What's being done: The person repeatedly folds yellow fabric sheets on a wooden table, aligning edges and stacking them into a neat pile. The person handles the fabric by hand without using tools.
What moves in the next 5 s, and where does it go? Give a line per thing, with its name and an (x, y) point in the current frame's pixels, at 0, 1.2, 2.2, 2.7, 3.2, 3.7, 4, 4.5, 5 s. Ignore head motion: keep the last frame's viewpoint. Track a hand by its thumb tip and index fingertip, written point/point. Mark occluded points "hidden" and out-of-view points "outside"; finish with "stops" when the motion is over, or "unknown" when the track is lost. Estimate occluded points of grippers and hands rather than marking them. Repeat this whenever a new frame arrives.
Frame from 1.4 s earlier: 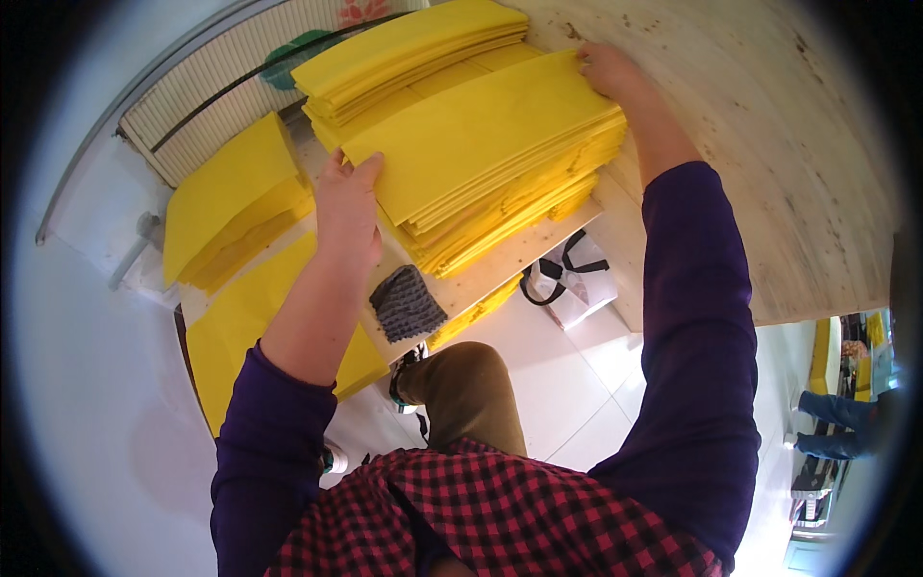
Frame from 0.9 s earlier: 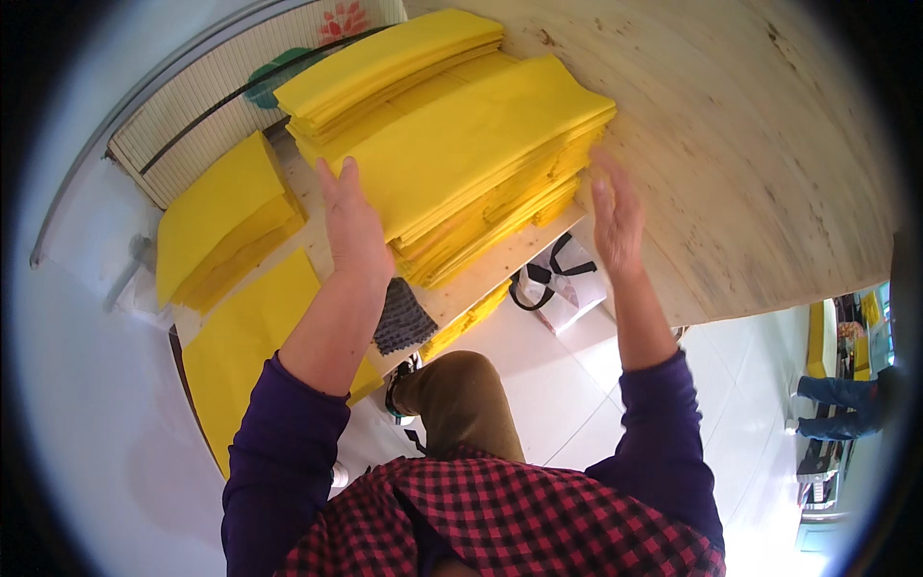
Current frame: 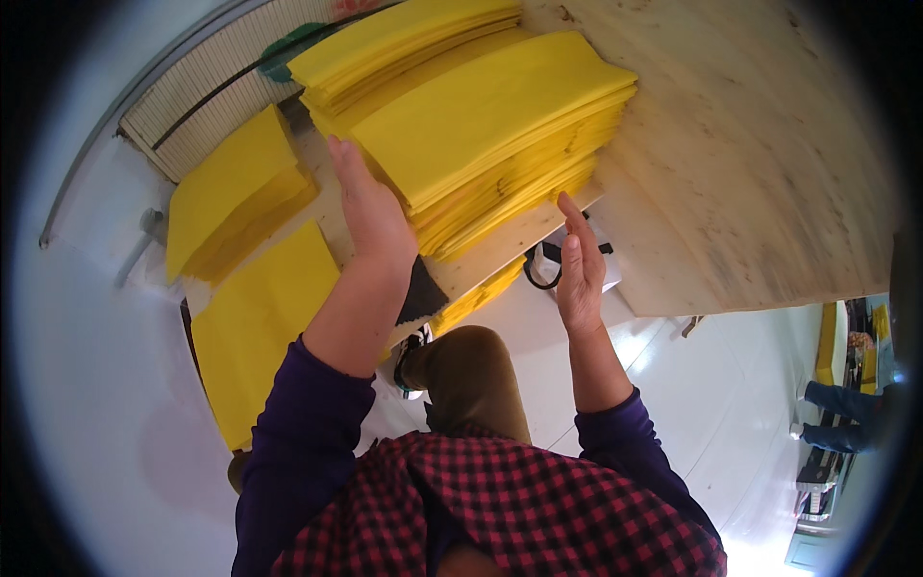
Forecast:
left hand: (343, 143)/(349, 133) (336, 134)/(365, 120) (198, 352)/(193, 325) (206, 465)/(201, 442) (224, 414)/(222, 399) (220, 362)/(216, 354) (223, 367)/(221, 361) (210, 334)/(206, 324) (208, 343)/(206, 334)
right hand: (573, 235)/(563, 203) (420, 243)/(459, 159) (430, 308)/(425, 276) (423, 276)/(416, 260) (368, 310)/(359, 294) (328, 269)/(327, 256) (332, 283)/(331, 271) (316, 242)/(318, 227) (316, 254)/(317, 243)

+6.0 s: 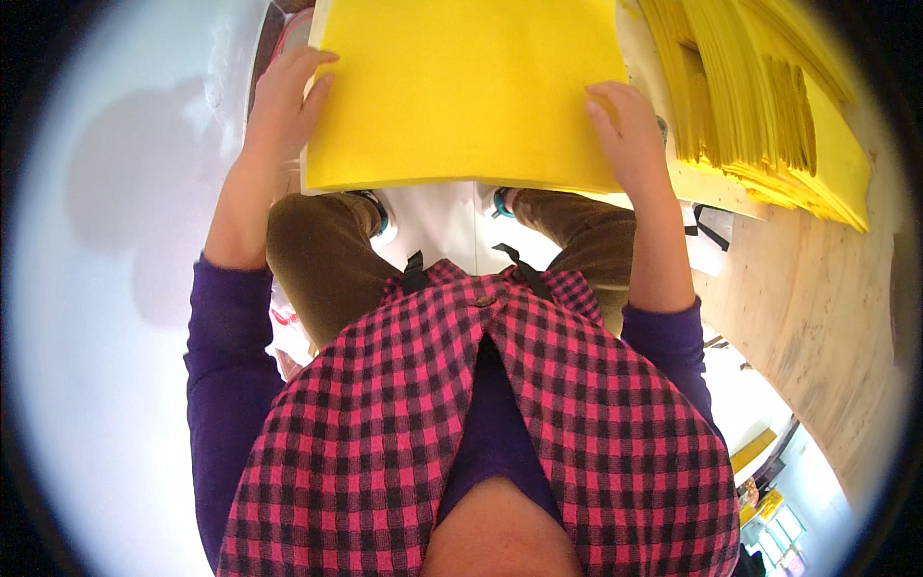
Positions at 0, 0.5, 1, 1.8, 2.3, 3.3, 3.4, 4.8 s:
left hand: (326, 73)/(332, 59) (328, 92)/(330, 77) (328, 99)/(330, 84) (334, 81)/(333, 74) (331, 98)/(330, 91) (328, 95)/(328, 84) (325, 95)/(326, 83) (337, 132)/(343, 106)
right hand: (590, 108)/(595, 92) (592, 113)/(598, 98) (599, 118)/(605, 102) (600, 97)/(604, 90) (600, 108)/(602, 98) (589, 106)/(596, 88) (590, 108)/(597, 89) (592, 139)/(600, 109)

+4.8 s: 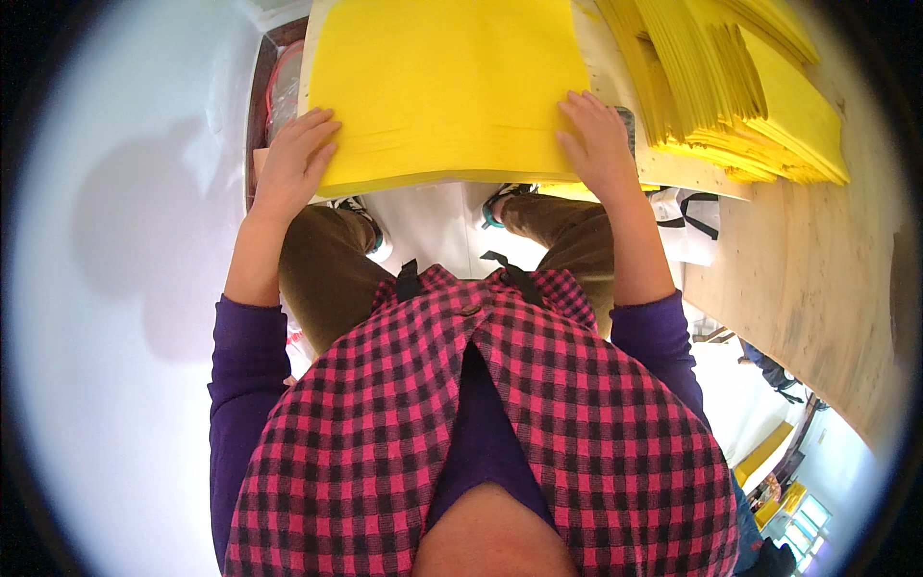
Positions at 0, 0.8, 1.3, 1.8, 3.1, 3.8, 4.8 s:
right hand: (561, 133)/(565, 105) (595, 121)/(600, 113) (588, 113)/(593, 119) (590, 112)/(595, 117) (593, 107)/(594, 110) (590, 136)/(595, 113) (591, 132)/(592, 123)

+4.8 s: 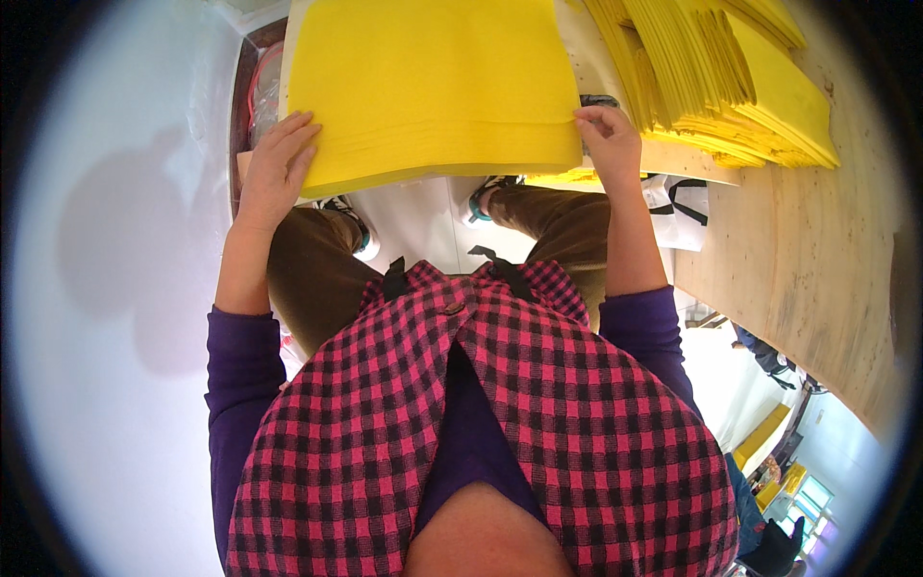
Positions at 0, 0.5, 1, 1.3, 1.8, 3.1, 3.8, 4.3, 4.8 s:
right hand: (577, 122)/(577, 113) (575, 128)/(573, 119) (577, 128)/(576, 119) (576, 128)/(576, 119) (599, 129)/(602, 114) (579, 144)/(583, 128) (560, 153)/(566, 131) (563, 142)/(569, 121) (554, 121)/(573, 84)

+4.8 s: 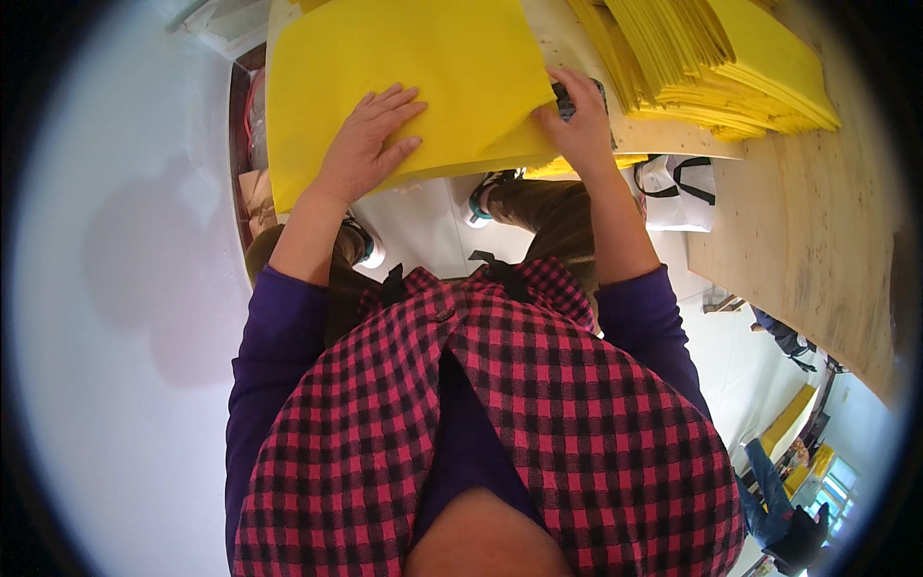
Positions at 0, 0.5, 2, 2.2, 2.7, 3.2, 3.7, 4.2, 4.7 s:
left hand: (413, 137)/(422, 102) (415, 138)/(424, 103) (426, 156)/(426, 103) (411, 135)/(419, 105) (408, 131)/(406, 120) (408, 130)/(407, 119) (410, 131)/(411, 115) (414, 133)/(420, 109) (413, 138)/(416, 115)
right hand: (534, 111)/(548, 71) (531, 101)/(546, 61) (545, 61)/(532, 57) (540, 42)/(524, 36) (577, 112)/(588, 109) (569, 132)/(567, 115) (551, 109)/(554, 106) (535, 56)/(539, 57) (514, 17)/(519, 14)

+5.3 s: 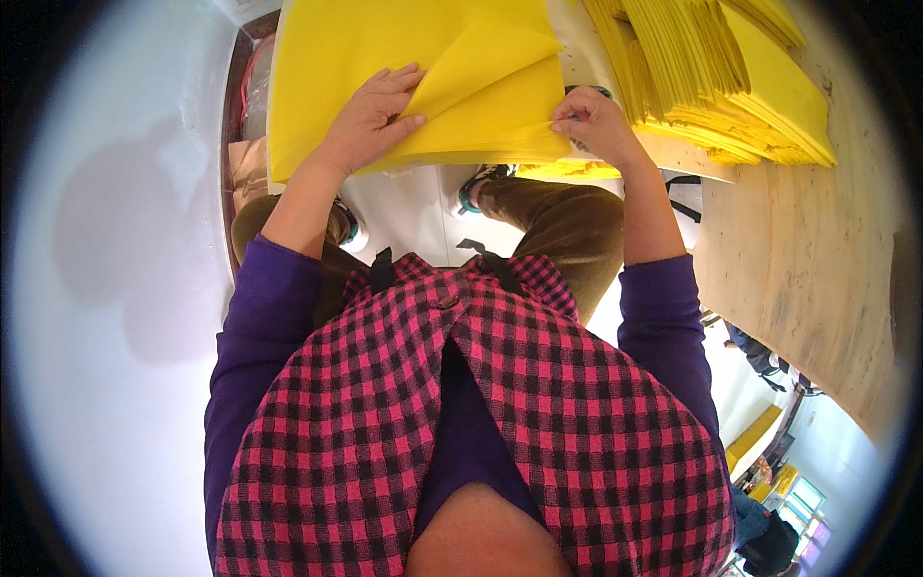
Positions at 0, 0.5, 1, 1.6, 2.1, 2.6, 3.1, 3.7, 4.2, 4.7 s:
left hand: (419, 117)/(425, 99) (429, 138)/(436, 97) unknown
right hand: (553, 128)/(558, 119) (543, 64)/(550, 62) (561, 138)/(562, 118) (563, 103)/(570, 102) (542, 47)/(545, 45) (560, 140)/(560, 123) (561, 110)/(564, 107) (539, 37)/(540, 24) (564, 113)/(573, 79) (546, 94)/(571, 25)

